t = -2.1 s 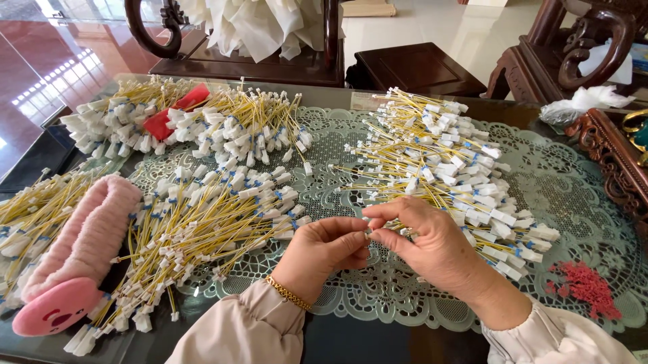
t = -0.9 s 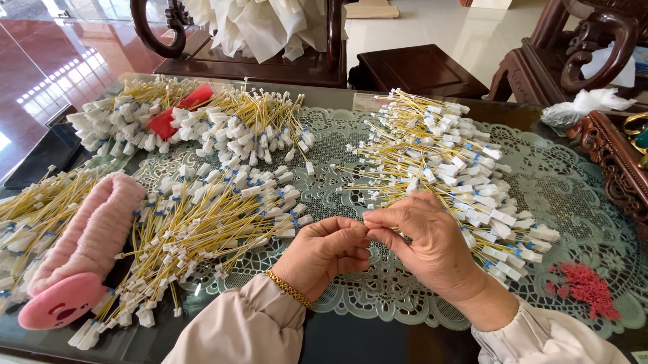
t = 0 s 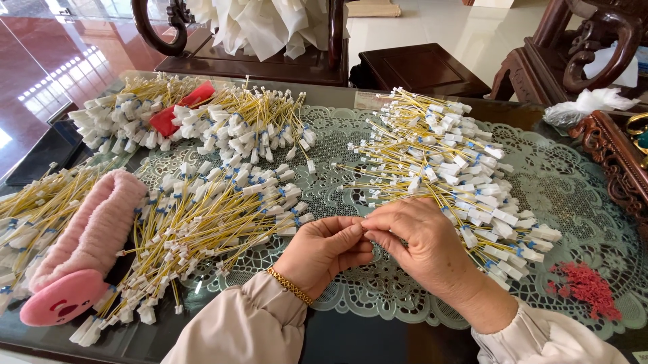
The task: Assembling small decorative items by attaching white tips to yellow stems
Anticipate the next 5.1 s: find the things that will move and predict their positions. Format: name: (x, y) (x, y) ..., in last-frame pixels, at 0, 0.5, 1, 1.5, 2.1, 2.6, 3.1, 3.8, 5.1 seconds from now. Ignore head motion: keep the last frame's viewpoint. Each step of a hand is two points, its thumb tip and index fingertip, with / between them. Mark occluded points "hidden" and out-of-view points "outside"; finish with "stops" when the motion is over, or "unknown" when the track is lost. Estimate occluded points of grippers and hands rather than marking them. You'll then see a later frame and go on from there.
yellow wire with white connectors: (403, 240) (399, 231) (397, 235) (404, 275) (409, 272) (410, 273) (412, 275) (399, 247) (406, 246)

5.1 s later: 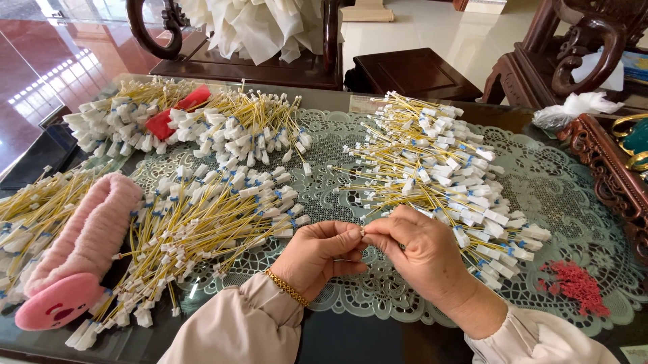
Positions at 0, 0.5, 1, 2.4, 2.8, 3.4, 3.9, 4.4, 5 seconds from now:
yellow wire with white connectors: hidden hidden hidden (416, 200) (424, 193) (437, 193) (434, 192) (424, 211) (424, 221)
left hand: (357, 233)/(362, 235) (356, 231)/(361, 234) (351, 234)/(355, 235) (371, 223)/(367, 191) (371, 214)/(371, 203) (372, 219)/(378, 209) (369, 218)/(373, 213) (358, 214)/(361, 224) (360, 220)/(353, 228)
right hand: (367, 236)/(366, 228) (371, 234)/(363, 232) (369, 232)/(363, 226) (443, 195)/(435, 189) (451, 193)/(454, 189) (470, 178)/(478, 175) (463, 176)/(467, 173) (590, 240)/(597, 213) (545, 294)/(545, 292)

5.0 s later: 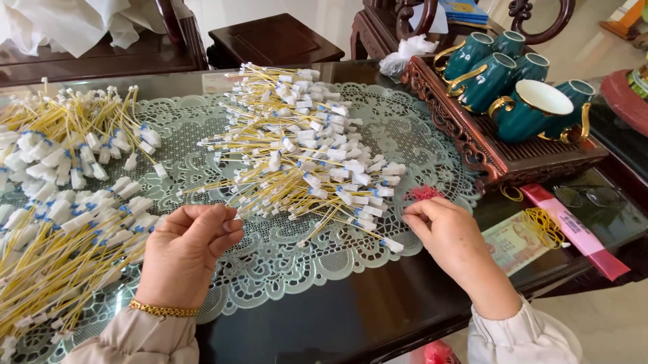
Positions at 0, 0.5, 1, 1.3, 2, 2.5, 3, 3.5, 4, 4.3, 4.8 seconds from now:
yellow wire with white connectors: (288, 189) (290, 192) (281, 181) (280, 190) (280, 198) (280, 206) (280, 208) (280, 206) (282, 205) (284, 210) (283, 214)
left hand: (221, 209)/(216, 220) (228, 212)/(218, 226) (241, 213)/(232, 207) (243, 210)/(257, 208) (233, 211)/(246, 213) (232, 211)/(245, 211) (235, 213)/(244, 214) (233, 210)/(242, 211) (230, 208)/(240, 215) (238, 215)/(247, 218) (240, 217)/(247, 222)
right hand: (405, 218)/(406, 216) (406, 209)/(406, 214) (306, 213)/(310, 216) (249, 212)/(247, 218) (233, 212)/(238, 208) (236, 216)/(230, 209) (238, 217)/(231, 209) (245, 216)/(240, 210) (251, 211)/(248, 207) (249, 216)/(246, 211) (246, 222)/(238, 216)

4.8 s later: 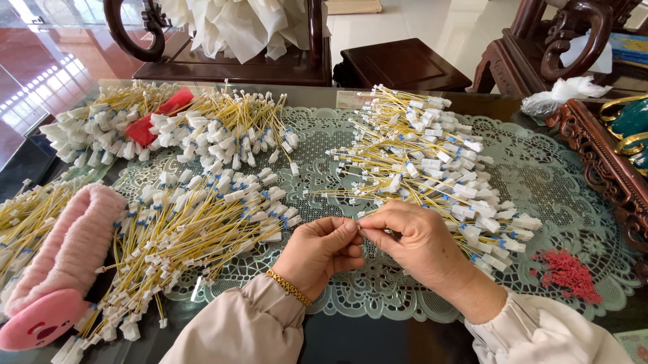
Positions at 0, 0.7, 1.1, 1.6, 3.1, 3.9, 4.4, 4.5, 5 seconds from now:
yellow wire with white connectors: (397, 235) (392, 229) (262, 202) hidden hidden hidden hidden hidden hidden
yellow wire with white connectors: hidden hidden hidden hidden (397, 160) (401, 204) (395, 187) (402, 191) (386, 186)
left hand: (354, 226)/(357, 231) (351, 223)/(357, 228) (234, 217)/(238, 210) (199, 236)/(191, 216) (353, 213)/(359, 202) (362, 214)/(364, 207) (338, 203)/(343, 201) (340, 203)/(344, 205) (335, 200)/(337, 199)
right hand: (363, 232)/(358, 226) (362, 224)/(355, 223) (418, 181)/(414, 172) (416, 187)/(416, 182) (434, 110)/(429, 110) (391, 203)/(396, 206) (455, 192)/(441, 174) (470, 186)/(455, 172) (553, 284)/(541, 274)

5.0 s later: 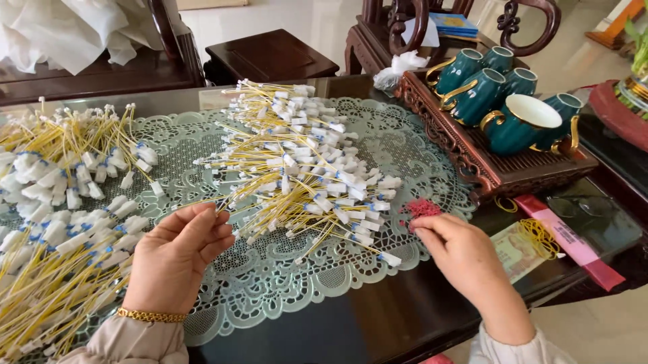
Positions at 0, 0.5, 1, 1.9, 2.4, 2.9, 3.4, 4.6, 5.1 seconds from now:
yellow wire with white connectors: (261, 185) (260, 182) (256, 182) (277, 185) (274, 184) (267, 192) (263, 209) (264, 221) hidden
left hand: (209, 215)/(212, 212) (209, 217)/(216, 214) (211, 218)/(217, 215) (227, 221)/(236, 213) (233, 223)/(241, 217) (225, 219)/(228, 210) (228, 221)/(227, 206) (228, 231)/(225, 203) outside
right hand: (420, 232)/(411, 226) (420, 226)/(400, 218) (422, 234)/(406, 224) (404, 215)/(403, 215) (248, 217)/(241, 215) (232, 217)/(226, 213) (228, 223)/(234, 221) (234, 233)/(220, 231) (310, 159)/(324, 161)

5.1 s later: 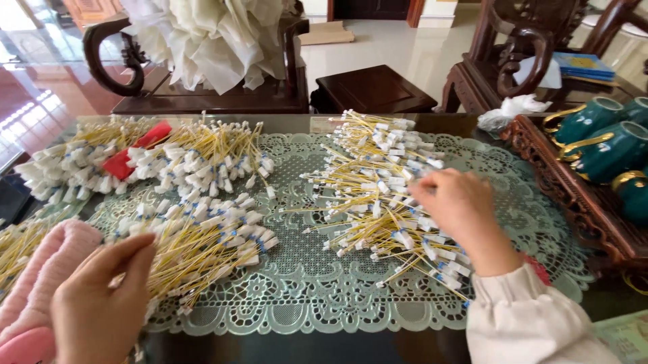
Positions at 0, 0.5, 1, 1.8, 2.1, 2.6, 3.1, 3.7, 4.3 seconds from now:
yellow wire with white connectors: hidden (401, 191) (370, 216) (373, 225) (368, 222) (368, 226) (369, 225) stops
left hand: (147, 251)/(142, 238) (221, 242)/(218, 221) (320, 227)/(326, 213) (318, 231)/(322, 226) (314, 234)/(317, 226) (316, 234)/(319, 227) stops
right hand: (405, 188)/(417, 192) (436, 171)/(438, 179) (389, 216)/(397, 236) (389, 219)/(386, 211) (514, 269)/(505, 255) (488, 269)/(491, 268) (500, 262)/(496, 258) (472, 267)/(479, 268) (491, 263)/(492, 265)

